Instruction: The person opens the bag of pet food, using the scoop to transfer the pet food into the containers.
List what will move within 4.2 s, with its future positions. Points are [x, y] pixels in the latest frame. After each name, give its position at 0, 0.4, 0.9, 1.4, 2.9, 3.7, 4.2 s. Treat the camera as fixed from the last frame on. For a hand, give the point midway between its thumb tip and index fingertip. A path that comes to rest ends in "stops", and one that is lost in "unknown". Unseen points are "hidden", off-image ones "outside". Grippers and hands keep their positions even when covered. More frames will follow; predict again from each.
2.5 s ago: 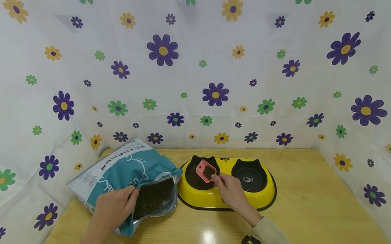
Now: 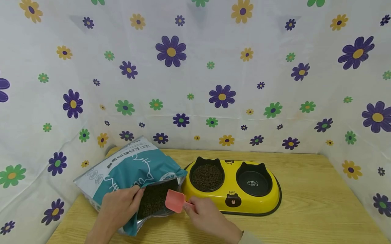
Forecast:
pink plastic scoop: [176, 201] [176, 195] [171, 196] [169, 203] [175, 195] [218, 173] [216, 170]
right hand: [181, 204] [177, 201] [172, 203] [168, 205] [178, 202] [216, 182] [216, 179]

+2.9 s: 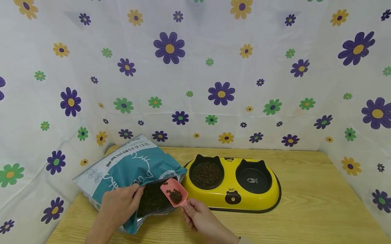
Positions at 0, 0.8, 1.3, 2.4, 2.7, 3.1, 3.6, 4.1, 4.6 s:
pink plastic scoop: [175, 193] [217, 171] [216, 168] [194, 189] [181, 197] [177, 200] [169, 204] [168, 203] [166, 199]
right hand: [178, 200] [215, 180] [216, 177] [199, 193] [186, 200] [181, 196] [174, 198] [170, 204] [170, 201]

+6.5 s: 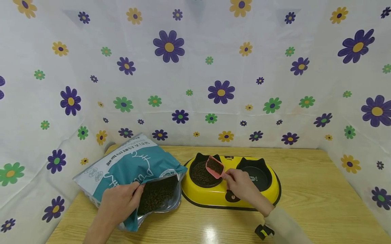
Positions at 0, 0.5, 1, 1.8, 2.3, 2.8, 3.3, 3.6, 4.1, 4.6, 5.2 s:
pink plastic scoop: [215, 167] [212, 170] [216, 163] [196, 187] [179, 201] [172, 202] [167, 202] [167, 201] [166, 199] [167, 197] [181, 188]
right hand: [215, 175] [212, 176] [216, 173] [201, 190] [182, 201] [175, 199] [169, 201] [170, 205] [170, 207] [172, 204] [188, 196]

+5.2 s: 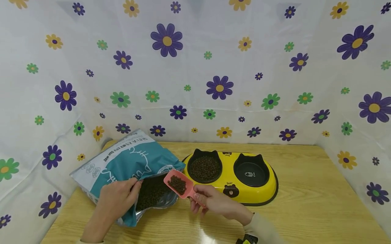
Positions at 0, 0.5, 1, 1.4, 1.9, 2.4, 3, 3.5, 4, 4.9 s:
pink plastic scoop: [179, 184] [206, 167] [213, 163] [208, 164] [215, 160] [208, 163] [207, 169] [183, 192] [175, 194] [166, 197]
right hand: [186, 192] [209, 177] [214, 171] [210, 171] [217, 167] [212, 171] [209, 175] [190, 193] [180, 190] [170, 194]

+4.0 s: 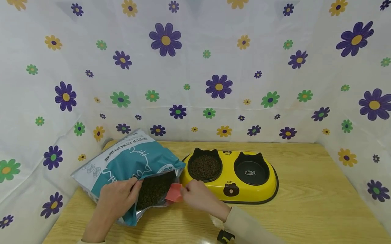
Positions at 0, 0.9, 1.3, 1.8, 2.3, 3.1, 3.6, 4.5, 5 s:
pink plastic scoop: [175, 193] [166, 196] [166, 196] [164, 195] [165, 192] [186, 175] [212, 161] [208, 161] [212, 157]
right hand: [181, 189] [170, 193] [170, 197] [169, 201] [173, 199] [193, 184] [214, 171] [211, 168] [216, 165]

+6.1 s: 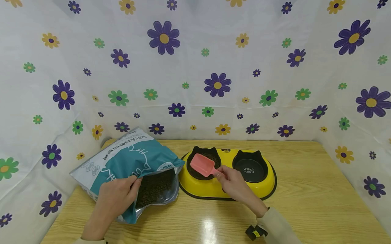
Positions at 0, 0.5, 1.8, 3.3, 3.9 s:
pink plastic scoop: [203, 165] [176, 194] [161, 194] [176, 184] [227, 173]
right hand: [207, 172] [183, 196] [166, 200] [183, 193] [228, 185]

